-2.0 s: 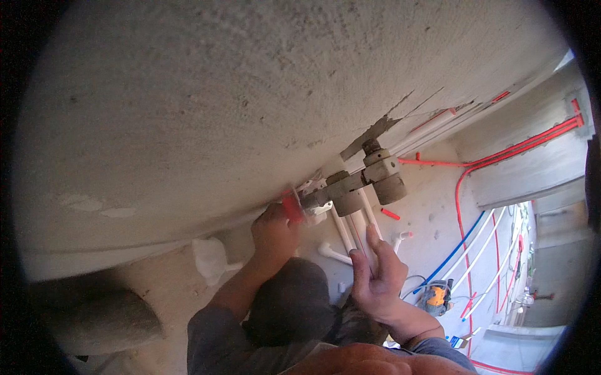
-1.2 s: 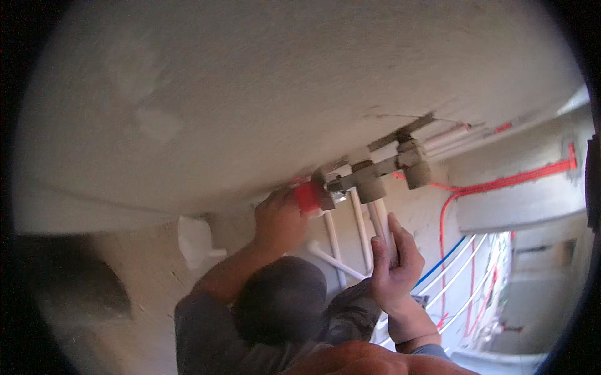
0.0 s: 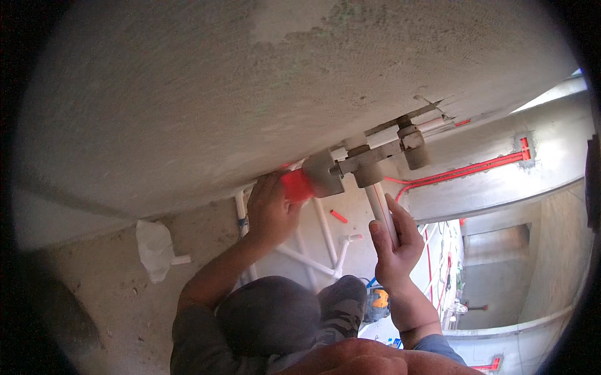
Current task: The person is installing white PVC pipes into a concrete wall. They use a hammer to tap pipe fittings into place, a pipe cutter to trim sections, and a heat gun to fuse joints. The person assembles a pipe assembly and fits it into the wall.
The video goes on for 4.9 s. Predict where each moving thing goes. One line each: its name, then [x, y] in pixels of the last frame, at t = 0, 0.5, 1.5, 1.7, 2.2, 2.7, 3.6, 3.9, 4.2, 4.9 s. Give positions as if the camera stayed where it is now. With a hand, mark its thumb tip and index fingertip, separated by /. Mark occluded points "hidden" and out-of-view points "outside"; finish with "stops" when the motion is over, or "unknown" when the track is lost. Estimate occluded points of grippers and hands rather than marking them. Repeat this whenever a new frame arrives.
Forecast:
red-handled pipe fusion welder: [321, 178] [320, 177] [318, 175] [317, 176] [314, 177] [352, 237] [366, 254] [367, 259] stops
short white pipe with red stripe: [381, 215] [381, 214] [378, 213] [379, 212] [376, 214] [400, 281] [375, 314] [383, 304] [389, 264] [364, 191]
left hand: [302, 197]/[294, 167] [316, 200]/[287, 170] [318, 196]/[289, 167] [317, 198]/[290, 170] [314, 199]/[286, 170] [332, 247]/[324, 211] [358, 266]/[355, 253] [355, 269]/[355, 257] [379, 254]/[381, 253] [344, 169]/[345, 152]
right hand: [374, 223]/[388, 199] [373, 224]/[388, 198] [377, 228]/[387, 199] [376, 232]/[388, 200] [375, 236]/[387, 203] [394, 290]/[408, 265] [380, 319]/[373, 314] [389, 313]/[379, 303] [398, 279]/[382, 261] [384, 206]/[354, 186]

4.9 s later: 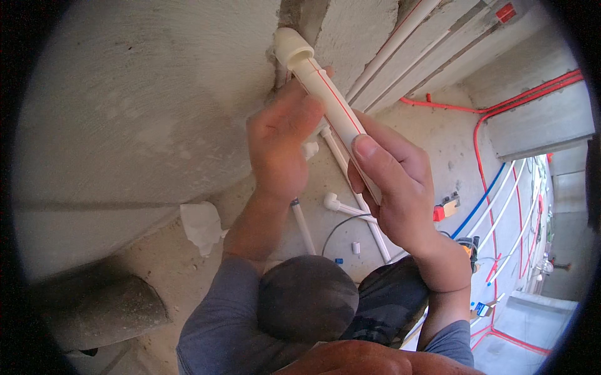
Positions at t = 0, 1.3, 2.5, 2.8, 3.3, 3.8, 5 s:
short white pipe with red stripe: [340, 120] [323, 100] [314, 95] [322, 95] [320, 122] stops
left hand: [304, 98]/[320, 76] [189, 166]/[176, 153] [140, 150]/[120, 155] [147, 148]/[126, 154] [315, 181]/[238, 106] [355, 175]/[287, 84] [358, 180]/[275, 74]
right hand: [366, 136]/[338, 117] [339, 118]/[321, 108] [328, 111]/[308, 103] [334, 113]/[325, 132] [308, 82]/[290, 114] [307, 71]/[292, 99] [290, 140]/[283, 144]

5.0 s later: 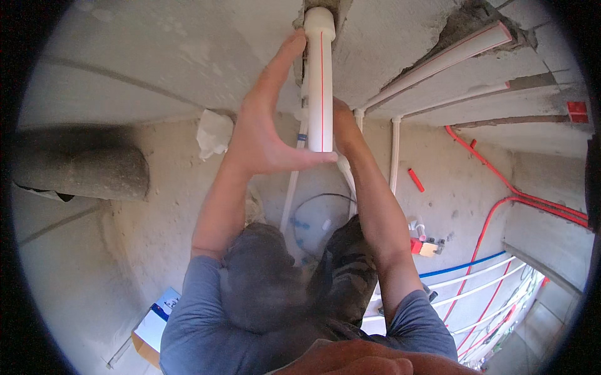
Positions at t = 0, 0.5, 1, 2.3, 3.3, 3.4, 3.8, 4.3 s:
left hand: [330, 155]/[300, 40] [329, 155]/[298, 41] [331, 155]/[294, 40] [337, 154]/[296, 36] [330, 150]/[313, 48] stops
right hand: [317, 101]/[311, 102] [306, 109]/[302, 101] [322, 76]/[298, 93] [342, 46]/[334, 51] [336, 43]/[338, 35] stops

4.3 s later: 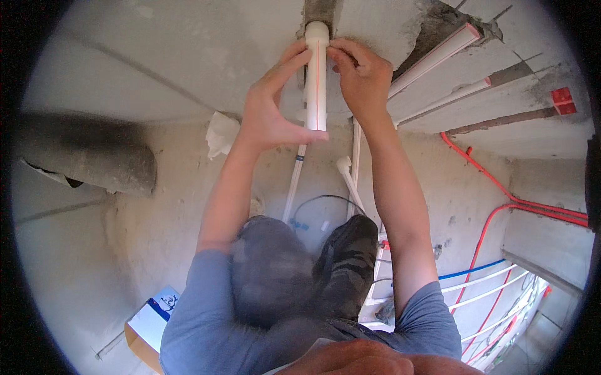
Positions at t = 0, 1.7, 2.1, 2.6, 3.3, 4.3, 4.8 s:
short white pipe with red stripe: [316, 87] [302, 91] [303, 94] [314, 92] [318, 93] [325, 88] [332, 86]
left hand: [325, 137]/[311, 54] [323, 140]/[293, 46] [320, 143]/[296, 49] [322, 142]/[297, 48] [324, 141]/[301, 48] [316, 73]/[320, 66] [345, 62]/[349, 55]
right hand: [331, 54]/[332, 46] [328, 74]/[299, 93] [326, 50]/[323, 52] [327, 45]/[332, 51] [330, 56]/[333, 47] [334, 93]/[354, 85] [340, 79]/[352, 75]

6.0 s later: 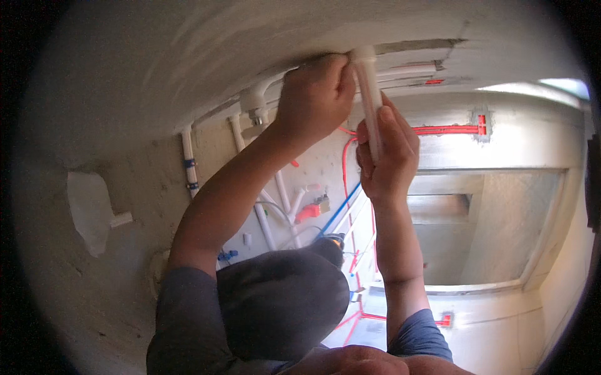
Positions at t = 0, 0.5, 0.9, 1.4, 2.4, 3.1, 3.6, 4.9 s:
short white pipe with red stripe: [372, 109] [367, 109] [369, 113] [363, 118] hidden [328, 76] [338, 80] [339, 88]
left hand: [353, 73]/[349, 66] [328, 59]/[335, 43] [336, 55]/[337, 45] [318, 63]/[316, 46] [335, 122]/[344, 30] [307, 14]/[326, 9] [321, 19]/[341, 19] [324, 24]/[353, 32]
right hand: [392, 107]/[370, 93] [413, 129]/[363, 94] [415, 130]/[365, 92] [391, 130]/[362, 109] [342, 152]/[328, 145] [350, 139]/[341, 104] [360, 139]/[347, 102] [368, 148]/[336, 116]

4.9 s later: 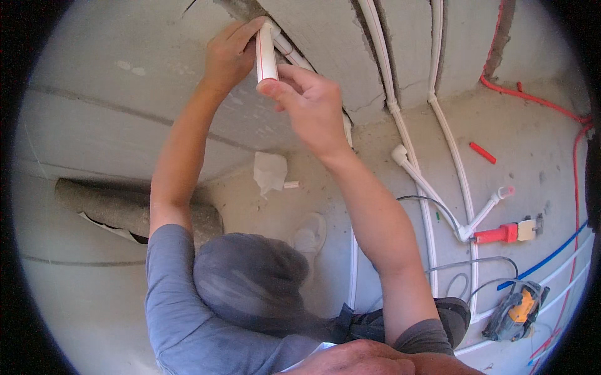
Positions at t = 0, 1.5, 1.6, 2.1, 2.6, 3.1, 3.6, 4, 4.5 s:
short white pipe with red stripe: [266, 58] hidden hidden hidden hidden [266, 45] [267, 51] [272, 49] [273, 45]
left hand: [255, 35]/[264, 19] [269, 53]/[248, 26] [270, 54]/[247, 25] [260, 43]/[254, 26] [261, 43]/[256, 25] [265, 52]/[255, 26] [267, 51]/[258, 27] [263, 53]/[256, 25] [266, 41]/[259, 20]
right hand: [262, 84]/[267, 76] [264, 75]/[272, 63] [263, 75]/[271, 61] [266, 74]/[276, 59] [268, 73]/[283, 58] [265, 79]/[270, 66] [266, 82]/[273, 68] [270, 74]/[279, 57] [269, 77]/[277, 61]

